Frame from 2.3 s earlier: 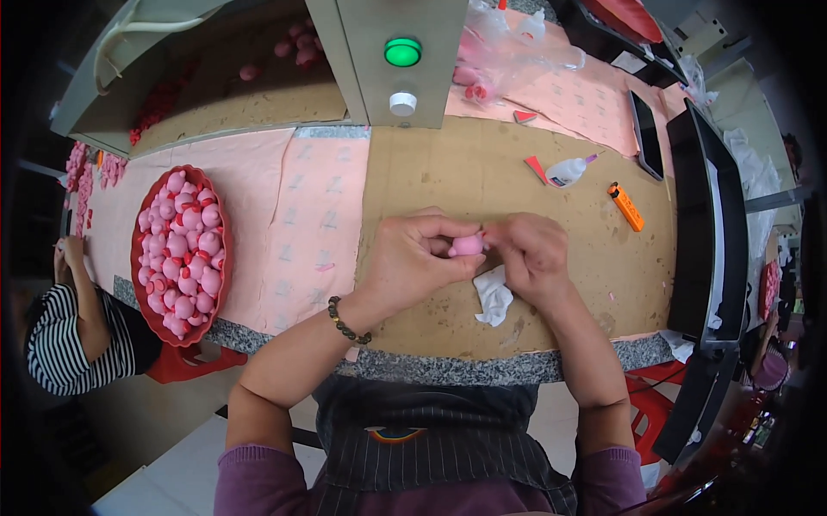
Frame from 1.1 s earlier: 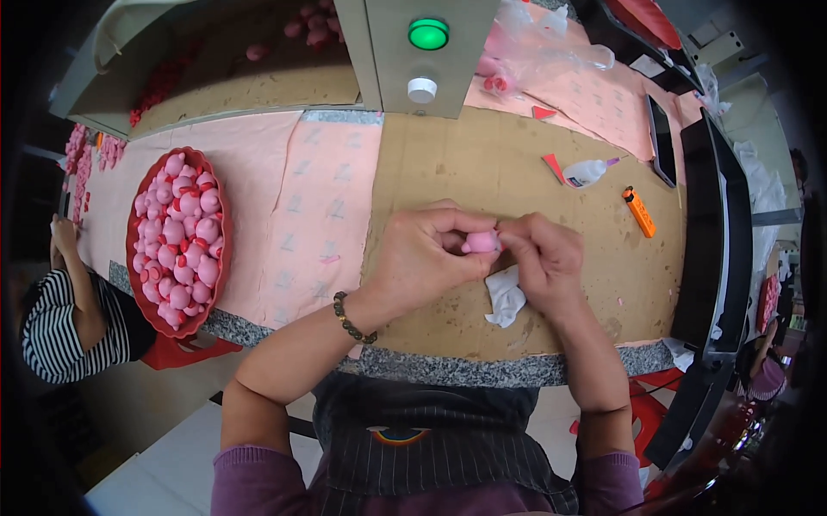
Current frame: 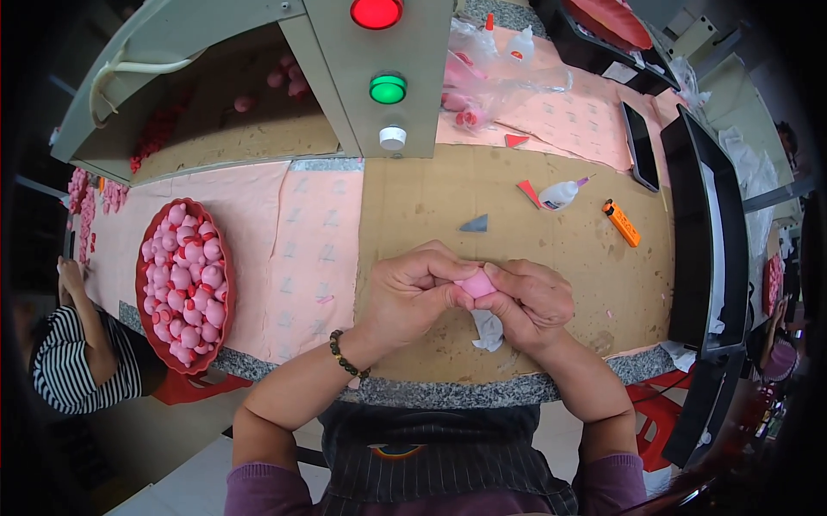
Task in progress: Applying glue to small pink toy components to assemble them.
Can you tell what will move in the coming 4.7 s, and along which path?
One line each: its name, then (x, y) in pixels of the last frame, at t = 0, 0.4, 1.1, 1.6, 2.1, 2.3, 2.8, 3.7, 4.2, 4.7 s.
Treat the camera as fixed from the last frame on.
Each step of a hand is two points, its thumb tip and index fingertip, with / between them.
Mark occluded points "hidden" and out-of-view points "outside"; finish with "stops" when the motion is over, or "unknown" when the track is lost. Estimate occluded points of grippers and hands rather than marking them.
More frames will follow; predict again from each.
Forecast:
pink toy figure with red cap: (476, 284) (479, 276) (468, 255) (465, 265) (465, 272) (466, 270) (473, 256) (458, 254) (461, 254) (468, 272)
red and grey sandpaper triangle: (476, 224) (476, 224) (476, 224) (476, 224) (476, 224) (476, 224) (476, 224) (490, 228) (503, 244) (470, 260)
left hand: (468, 295)/(471, 274) (470, 287)/(475, 261) (466, 277)/(470, 237) (456, 276)/(464, 249) (458, 281)/(466, 258) (457, 281)/(467, 258) (461, 274)/(466, 246) (462, 275)/(463, 235) (459, 268)/(468, 238) (476, 284)/(477, 256)
right hand: (475, 299)/(487, 271) (479, 290)/(488, 263) (480, 269)/(485, 245) (481, 277)/(482, 268) (483, 282)/(485, 277) (484, 280)/(484, 277) (483, 269)/(489, 246) (504, 236)/(494, 221) (503, 248)/(507, 231) (481, 252)/(487, 254)

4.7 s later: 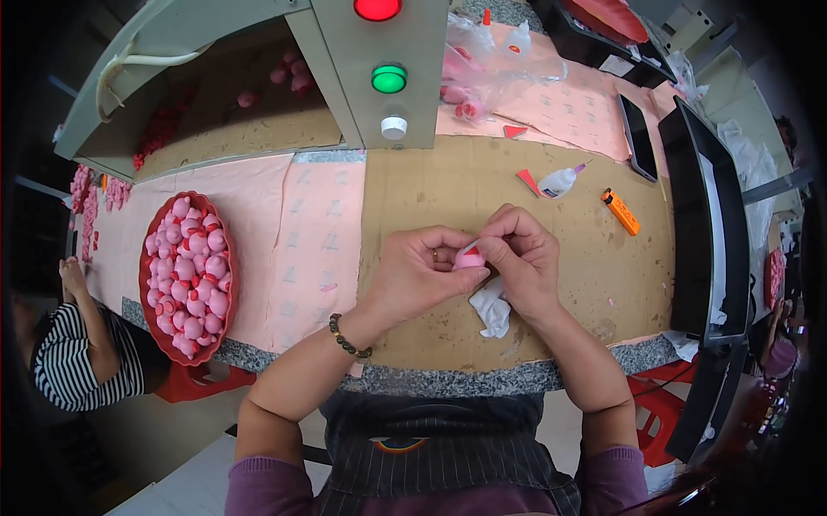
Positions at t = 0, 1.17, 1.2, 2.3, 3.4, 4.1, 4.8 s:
red and grey sandpaper triangle: (470, 246) (487, 242) (490, 244) (480, 236) (481, 222) stops
right hand: (482, 239)/(487, 241) (493, 235)/(494, 240) (494, 236)/(494, 241) (487, 226)/(488, 234) (474, 266)/(470, 250) stops

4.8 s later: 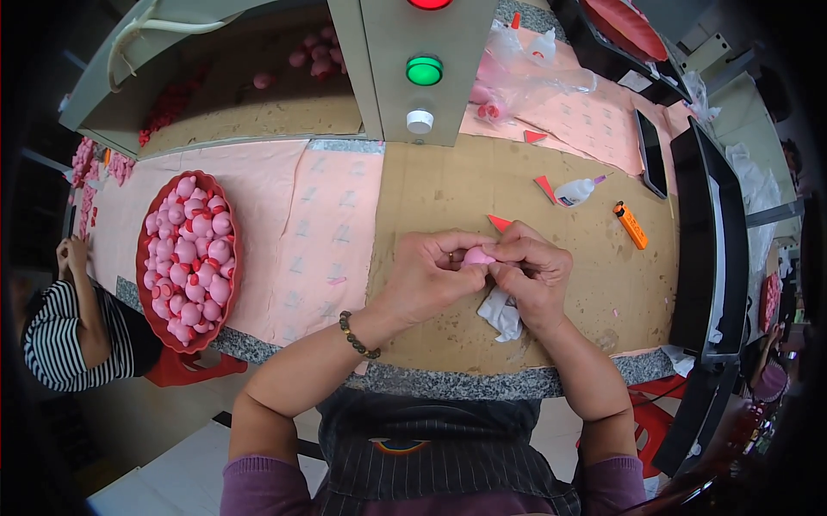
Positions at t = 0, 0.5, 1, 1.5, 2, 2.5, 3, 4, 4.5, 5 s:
pink toy figure with red cap: (479, 257) (479, 258) (485, 246) (480, 250) (479, 255) (479, 258) (479, 258) (484, 245) (441, 194) (436, 190)
left hand: (482, 271)/(496, 245) (481, 272)/(496, 246) (482, 254)/(492, 227) (484, 260)/(496, 236) (479, 267)/(496, 242) (478, 270)/(496, 246) (480, 267)/(497, 245) (487, 264)/(494, 229) (450, 212)/(447, 178) (446, 205)/(443, 174)
right hand: (493, 266)/(488, 252) (493, 265)/(487, 253) (500, 258)/(495, 236) (495, 261)/(491, 243) (496, 267)/(490, 250) (496, 269)/(490, 253) (497, 268)/(490, 252) (508, 241)/(496, 233) (510, 231)/(507, 209) (513, 232)/(517, 214)

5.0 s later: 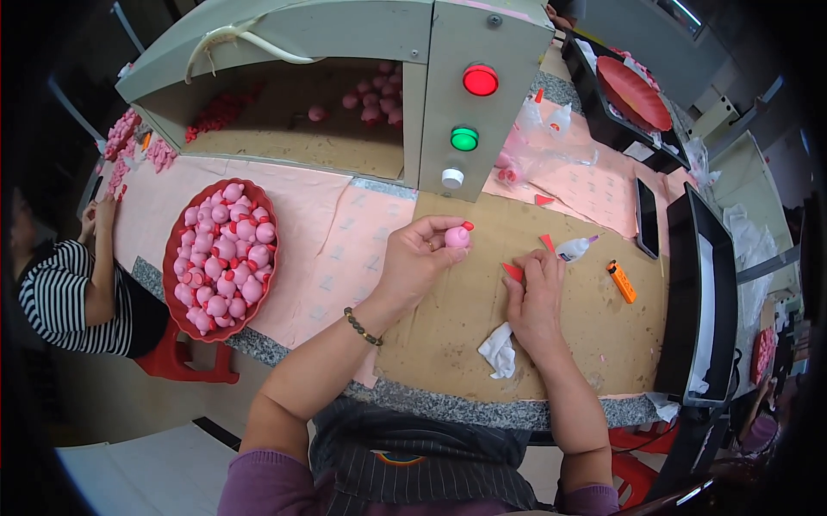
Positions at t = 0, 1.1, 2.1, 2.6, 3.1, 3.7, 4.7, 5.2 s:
pink toy figure with red cap: (457, 236) (479, 295) (479, 290) (474, 249) (499, 288) (495, 296) (420, 199) (479, 259)
red and grey sandpaper triangle: (513, 271) (492, 298) (513, 275) (497, 281) stops
left hand: (464, 250)/(464, 223) (485, 308)/(486, 290) (488, 302)/(479, 291) (474, 254)/(471, 240) (491, 283)/(491, 274) (490, 290)/(494, 278) (420, 202)/(423, 185) (473, 255)/(486, 244)
right hand: (517, 280)/(522, 263) (500, 295)/(502, 297) (513, 288)/(512, 288) (506, 286)/(508, 270) (488, 308)/(496, 272) (497, 299)/(501, 281) (502, 287)/(498, 286) (502, 285)/(500, 276)

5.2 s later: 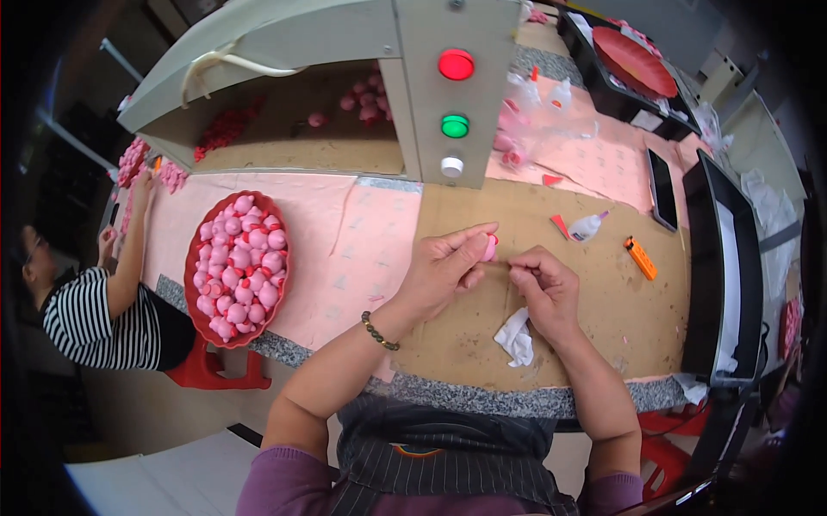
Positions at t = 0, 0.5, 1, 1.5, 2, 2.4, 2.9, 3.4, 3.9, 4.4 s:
pink toy figure with red cap: (487, 248) (501, 277) (506, 279) (515, 278) (511, 280) (480, 243) (492, 259) (501, 268) (497, 266) (493, 270)
red and grey sandpaper triangle: (512, 266) hidden hidden hidden hidden (517, 262) (524, 261) (502, 275) (494, 275) (507, 274)
left hand: (480, 244)/(494, 232) (493, 272)/(511, 253) (492, 265)/(510, 261) (500, 274)/(513, 260) (495, 278)/(504, 265) (464, 234)/(484, 224) (478, 247)/(499, 240) (491, 265)/(508, 253) (491, 257)/(505, 249) (485, 260)/(500, 252)
right hand: (514, 272)/(511, 263) (510, 281)/(511, 269) (499, 293)/(504, 263) (500, 297)/(508, 260) (506, 286)/(501, 267) (536, 256)/(539, 246) (528, 268)/(531, 263) (509, 277)/(507, 275) (507, 277)/(505, 280) (518, 269)/(515, 270)

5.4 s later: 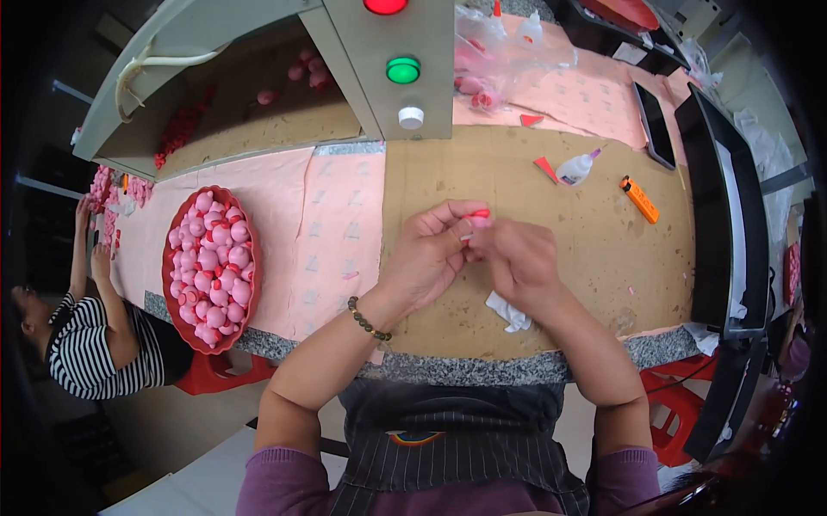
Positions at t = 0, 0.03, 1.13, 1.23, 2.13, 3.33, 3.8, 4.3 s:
pink toy figure with red cap: (478, 223) (476, 220) (388, 162) (388, 161) (488, 230) (490, 256) (452, 219) outside
red and grey sandpaper triangle: (468, 239) (472, 232) (505, 209) (504, 207) hidden (495, 217) stops
left hand: (468, 219)/(482, 205) (469, 217)/(483, 203) (363, 153)/(381, 142) (362, 152)/(380, 141) (472, 228)/(473, 210) (491, 274)/(497, 233) (461, 233)/(455, 202) outside
right hand: (509, 220)/(505, 219) (504, 220)/(500, 220) (514, 204)/(517, 212) (513, 203)/(517, 211) (493, 236)/(488, 205) (472, 276)/(489, 239) (480, 254)/(494, 218) (483, 237)/(491, 233)

